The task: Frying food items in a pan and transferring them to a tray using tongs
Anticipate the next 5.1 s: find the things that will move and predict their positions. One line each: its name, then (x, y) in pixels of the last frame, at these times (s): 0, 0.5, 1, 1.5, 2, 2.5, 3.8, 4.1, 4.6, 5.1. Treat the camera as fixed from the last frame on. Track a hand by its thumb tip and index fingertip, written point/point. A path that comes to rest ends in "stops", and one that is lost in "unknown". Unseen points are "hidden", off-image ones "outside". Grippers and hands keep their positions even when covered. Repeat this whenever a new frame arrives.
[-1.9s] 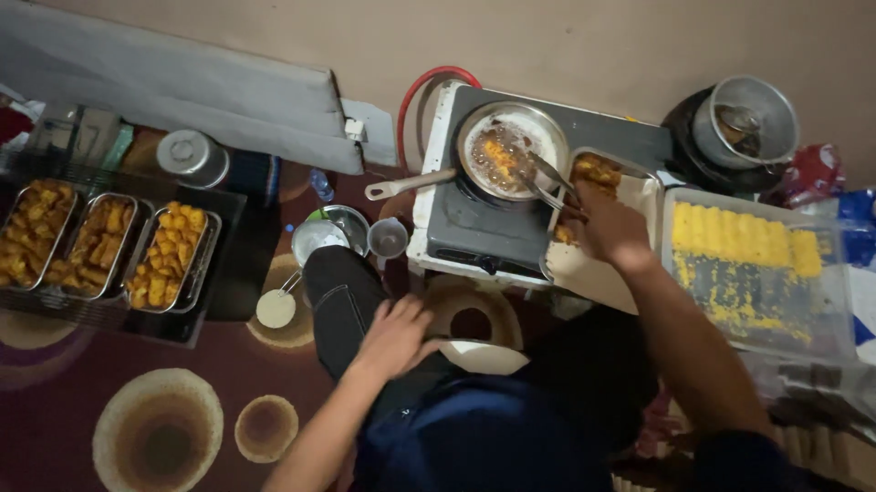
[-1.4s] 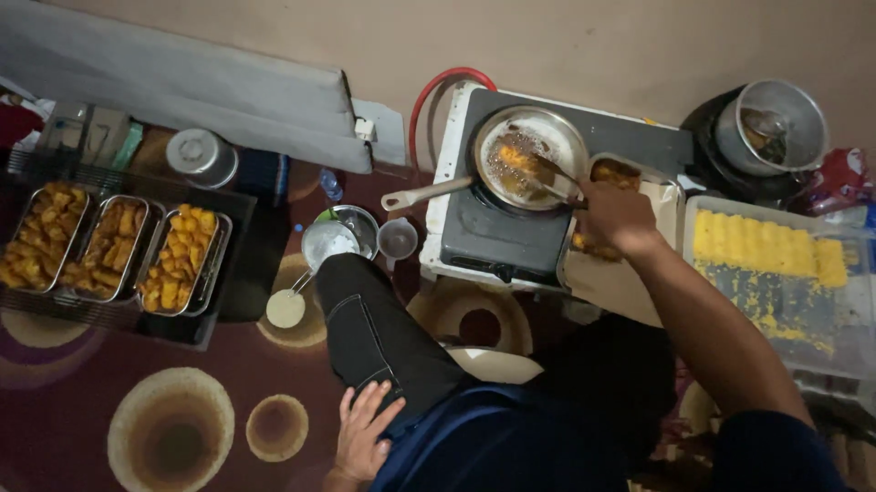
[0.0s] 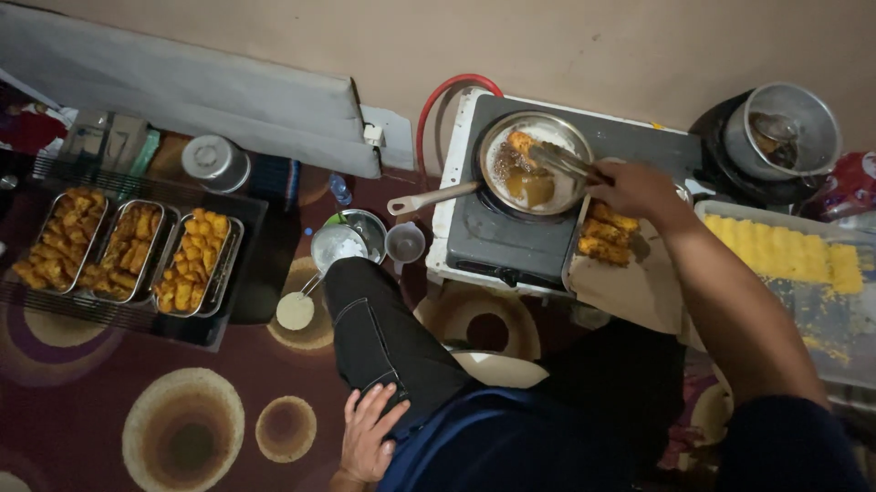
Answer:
metal tongs: (568, 163) (585, 159) (575, 159) (572, 172) (572, 168) (567, 164) (574, 163) (587, 146) (575, 162) (578, 159)
golden breaded roll: (524, 145) (543, 149) (530, 147) (531, 155) (533, 150) (533, 144) (531, 144) (535, 148) stops
right hand: (587, 189)/(599, 184) (606, 192)/(621, 169) (595, 192)/(597, 170) (593, 198)/(590, 169) (590, 200)/(584, 166) (592, 191)/(582, 164) (597, 191)/(590, 171) (606, 179)/(609, 146) (590, 186)/(586, 167) (583, 195)/(601, 168)

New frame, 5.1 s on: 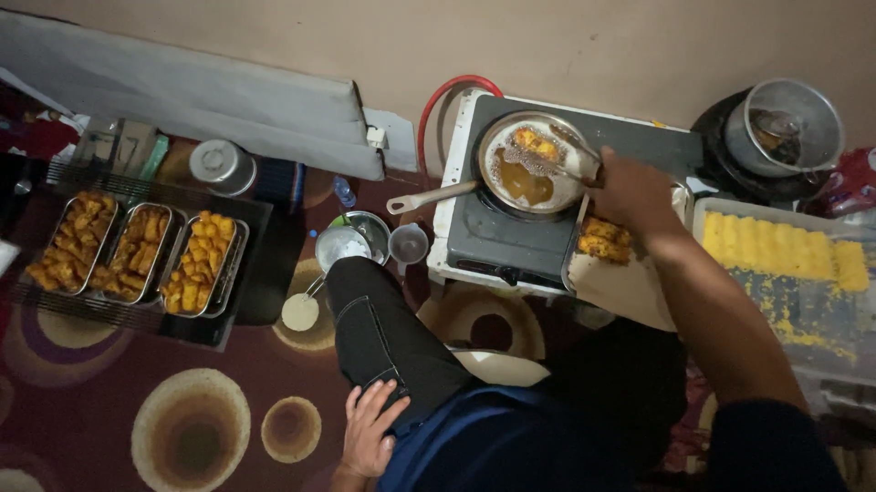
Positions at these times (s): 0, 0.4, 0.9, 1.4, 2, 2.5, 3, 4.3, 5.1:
metal tongs: (575, 157) (557, 156) (568, 170) (576, 157) (565, 162) (582, 154) (565, 171) (576, 156) (567, 179)
golden breaded roll: (537, 144) (522, 143) (526, 153) (536, 159) (536, 149) (536, 153) (532, 154) (536, 166) (532, 161)
right hand: (580, 193)/(598, 165) (576, 182)/(576, 158) (570, 193)/(586, 158) (589, 188)/(603, 141) (576, 188)/(583, 149) (597, 188)/(613, 144) (578, 190)/(583, 145) (593, 191)/(603, 147) (578, 202)/(579, 158)

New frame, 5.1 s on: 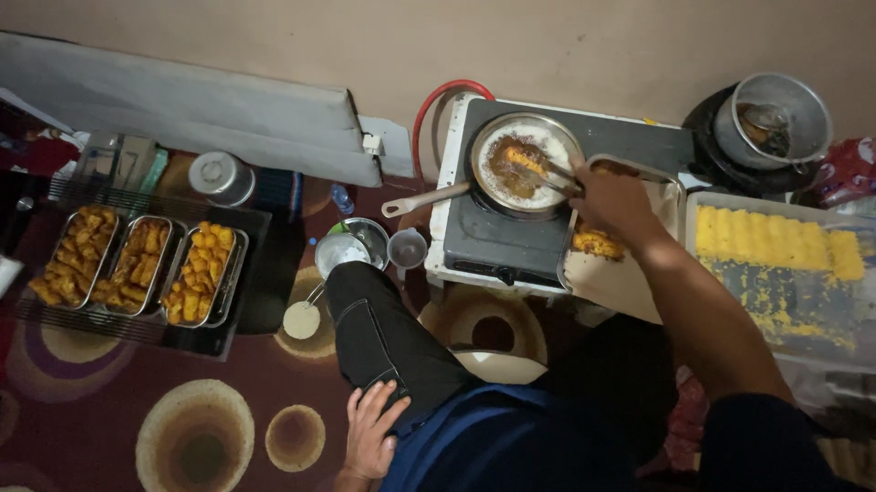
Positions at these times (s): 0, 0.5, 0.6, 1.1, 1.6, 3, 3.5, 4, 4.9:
metal tongs: (558, 176) (574, 148) (575, 152) (556, 170) (561, 167) (580, 166) (580, 164) (580, 165) (606, 122)
golden breaded roll: (524, 160) (529, 164) (529, 164) (527, 155) (531, 146) (552, 129) (554, 128) (554, 128) (579, 80)
left hand: (391, 439)/(408, 399) (391, 439)/(407, 399) (392, 439)/(408, 399) (392, 442)/(406, 400) (391, 442)/(406, 400) (390, 442)/(404, 401) (389, 442)/(404, 401) (389, 442)/(404, 401) outside
right hand: (570, 199)/(570, 156) (593, 184)/(605, 130) (588, 190)/(597, 144) (569, 188)/(575, 150) (576, 189)/(584, 145) (592, 201)/(620, 156) (591, 204)/(622, 156) (592, 206)/(620, 160) (610, 178)/(646, 128)

